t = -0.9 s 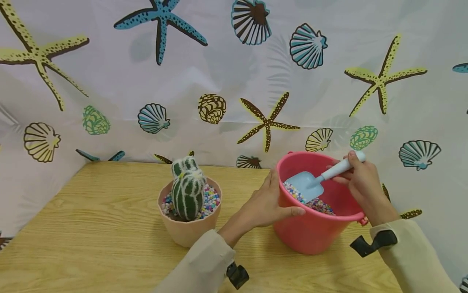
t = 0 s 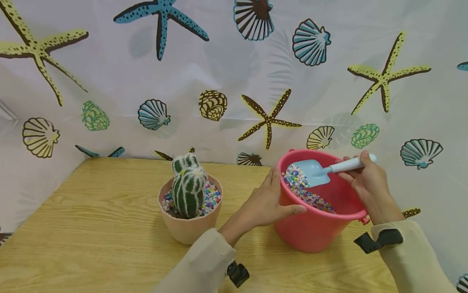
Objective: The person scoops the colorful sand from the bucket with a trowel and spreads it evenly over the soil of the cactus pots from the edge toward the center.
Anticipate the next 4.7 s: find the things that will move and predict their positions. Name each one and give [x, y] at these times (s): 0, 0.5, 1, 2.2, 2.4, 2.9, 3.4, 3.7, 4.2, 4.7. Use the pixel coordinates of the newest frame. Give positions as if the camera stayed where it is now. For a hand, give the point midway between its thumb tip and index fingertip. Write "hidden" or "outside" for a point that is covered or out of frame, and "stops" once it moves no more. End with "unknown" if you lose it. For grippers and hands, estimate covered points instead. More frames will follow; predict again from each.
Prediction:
light blue plastic trowel: [327, 170] [328, 169] [329, 166] [315, 170] [309, 170] [294, 172] [277, 173] [272, 174] [264, 176] [256, 177]
left hand: [274, 180] [275, 179] [268, 182] [239, 198] [233, 198] [220, 205] [198, 210] [182, 208] [168, 196] [165, 192]
right hand: [335, 151] [337, 149] [337, 147] [327, 150] [323, 149] [308, 150] [290, 150] [284, 150] [276, 150] [267, 153]

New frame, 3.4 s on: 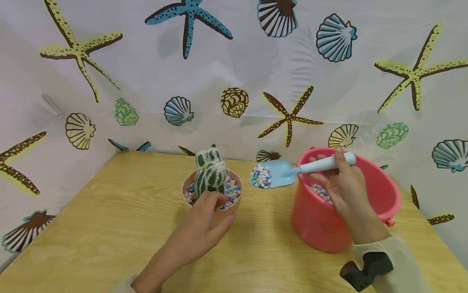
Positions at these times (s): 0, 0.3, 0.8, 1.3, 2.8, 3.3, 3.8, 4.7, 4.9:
light blue plastic trowel: [298, 170] [293, 170] [285, 172] [277, 173] [272, 178] [267, 181] [263, 177] [267, 166] [260, 170]
left hand: [220, 202] [205, 200] [192, 188] [188, 184] [198, 190] stops
right hand: [312, 147] [306, 147] [297, 146] [288, 149] [283, 154] [275, 156] [265, 152] [261, 139] [256, 144]

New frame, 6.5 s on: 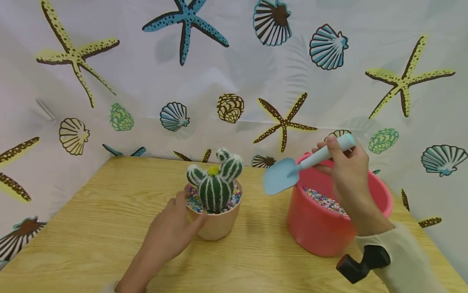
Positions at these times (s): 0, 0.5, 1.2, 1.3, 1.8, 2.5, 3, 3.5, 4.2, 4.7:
light blue plastic trowel: [301, 166] [322, 163] [350, 164] [350, 167] [347, 176] [343, 181] [343, 182] [332, 181] [338, 182] [337, 183]
left hand: [189, 194] [202, 201] [241, 203] [246, 203] [268, 197] [282, 187] [287, 184] stops
right hand: [305, 139] [329, 137] [357, 136] [353, 139] [335, 148] [323, 154] [328, 158] [320, 155] [321, 157] [335, 154]

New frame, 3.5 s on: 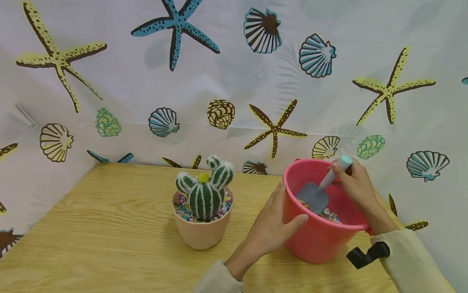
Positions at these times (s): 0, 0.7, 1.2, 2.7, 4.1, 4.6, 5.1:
light blue plastic trowel: [322, 186] [328, 187] [328, 188] [339, 180] [323, 180] [310, 184] [300, 187]
left hand: [277, 190] [276, 189] [278, 189] [275, 191] [248, 197] [233, 205] [211, 207]
right hand: [310, 161] [312, 163] [325, 159] [346, 159] [338, 160] [327, 164] [315, 166]

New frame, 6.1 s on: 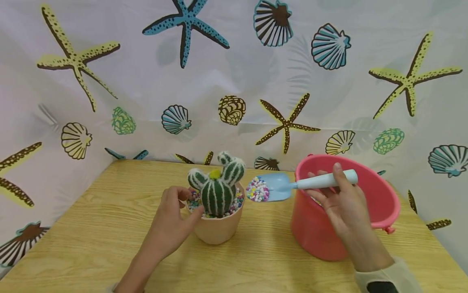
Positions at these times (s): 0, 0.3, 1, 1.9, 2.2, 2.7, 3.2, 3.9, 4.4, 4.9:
light blue plastic trowel: [296, 186] [291, 187] [284, 188] [277, 189] [274, 190] [271, 190] [271, 189] [261, 183] [259, 177] [262, 181]
left hand: [189, 194] [188, 190] [196, 191] [189, 206] [190, 199] [190, 212] [191, 198] [192, 203] stops
right hand: [312, 161] [307, 160] [299, 163] [288, 164] [285, 163] [280, 164] [279, 163] [261, 155] [252, 148] [256, 152]

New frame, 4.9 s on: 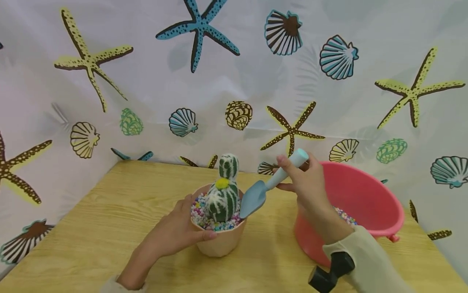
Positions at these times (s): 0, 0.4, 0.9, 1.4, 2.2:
light blue plastic trowel: [269, 185] [293, 177] [339, 171] [361, 178] [359, 197]
right hand: [265, 156] [293, 148] [342, 144] [364, 150] [353, 170]

